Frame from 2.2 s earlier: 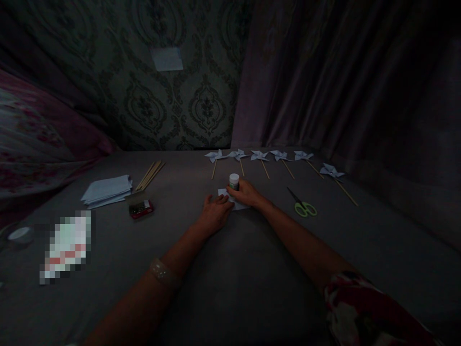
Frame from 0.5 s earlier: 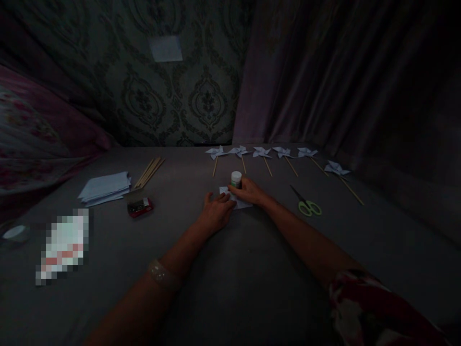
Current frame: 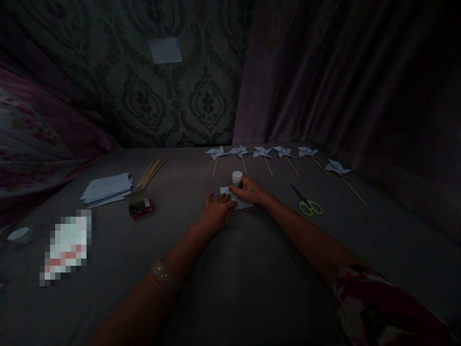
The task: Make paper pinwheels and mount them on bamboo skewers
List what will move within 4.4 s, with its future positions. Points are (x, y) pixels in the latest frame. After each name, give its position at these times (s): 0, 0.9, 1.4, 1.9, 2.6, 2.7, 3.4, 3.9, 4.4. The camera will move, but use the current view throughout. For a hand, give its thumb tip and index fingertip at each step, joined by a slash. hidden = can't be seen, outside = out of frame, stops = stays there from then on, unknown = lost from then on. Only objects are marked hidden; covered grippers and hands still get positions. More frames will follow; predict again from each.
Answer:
green and white glue stick: (237, 183) (237, 184) hidden hidden (252, 177) (243, 181) (219, 193) (192, 185) (172, 189)
left hand: (232, 208)/(237, 207) (231, 209)/(237, 208) (232, 209)/(238, 206) (232, 209)/(237, 205) (212, 185)/(213, 188) (216, 185)/(217, 189) (222, 191)/(223, 195) (199, 186)/(190, 180) (179, 188)/(169, 186)

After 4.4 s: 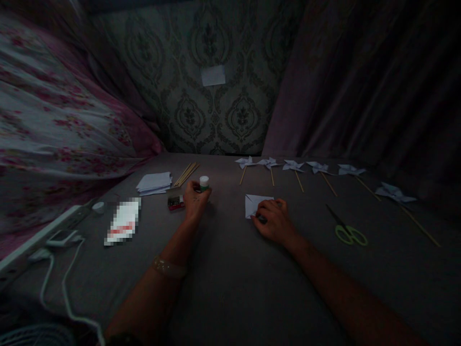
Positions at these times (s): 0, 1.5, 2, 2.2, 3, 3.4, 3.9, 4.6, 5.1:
left hand: (209, 188)/(201, 186) (243, 205)/(247, 203) (253, 217)/(255, 211) (255, 221)/(255, 214) (257, 221)/(258, 218) (252, 219)/(254, 221) (255, 223)/(258, 222) (254, 222)/(262, 220) (254, 223)/(263, 220)
right hand: (253, 216)/(256, 218) (275, 198)/(271, 196) (269, 216)/(268, 210) (273, 214)/(270, 212) (264, 218)/(263, 217) (263, 223)/(261, 225) (264, 219)/(263, 220) stops

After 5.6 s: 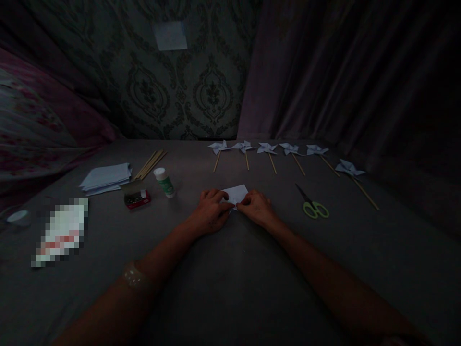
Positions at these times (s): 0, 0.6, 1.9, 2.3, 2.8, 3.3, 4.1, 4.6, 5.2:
left hand: (227, 212)/(236, 208) (227, 212)/(235, 207) (224, 207)/(227, 207) (229, 208)/(230, 207) (242, 210)/(244, 211) (226, 200)/(231, 198) (224, 209)/(230, 207) (228, 209)/(232, 207) (230, 209)/(233, 208)
right hand: (237, 205)/(240, 208) (245, 206)/(236, 202) (240, 204)/(235, 202) (260, 190)/(258, 188) (259, 194)/(254, 190) (249, 205)/(242, 195) (235, 217)/(234, 217) (235, 220)/(233, 221) (238, 211)/(238, 215)

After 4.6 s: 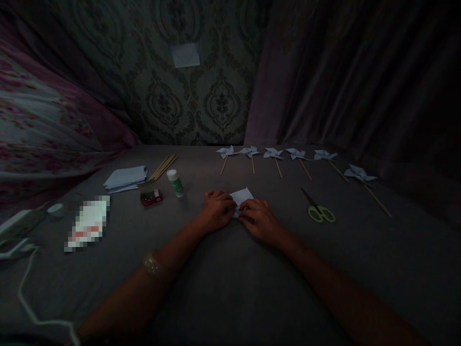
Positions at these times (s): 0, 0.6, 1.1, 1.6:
right hand: (239, 219)/(237, 221) (242, 212)/(242, 216) (243, 208)/(245, 212) (244, 206)/(246, 211)

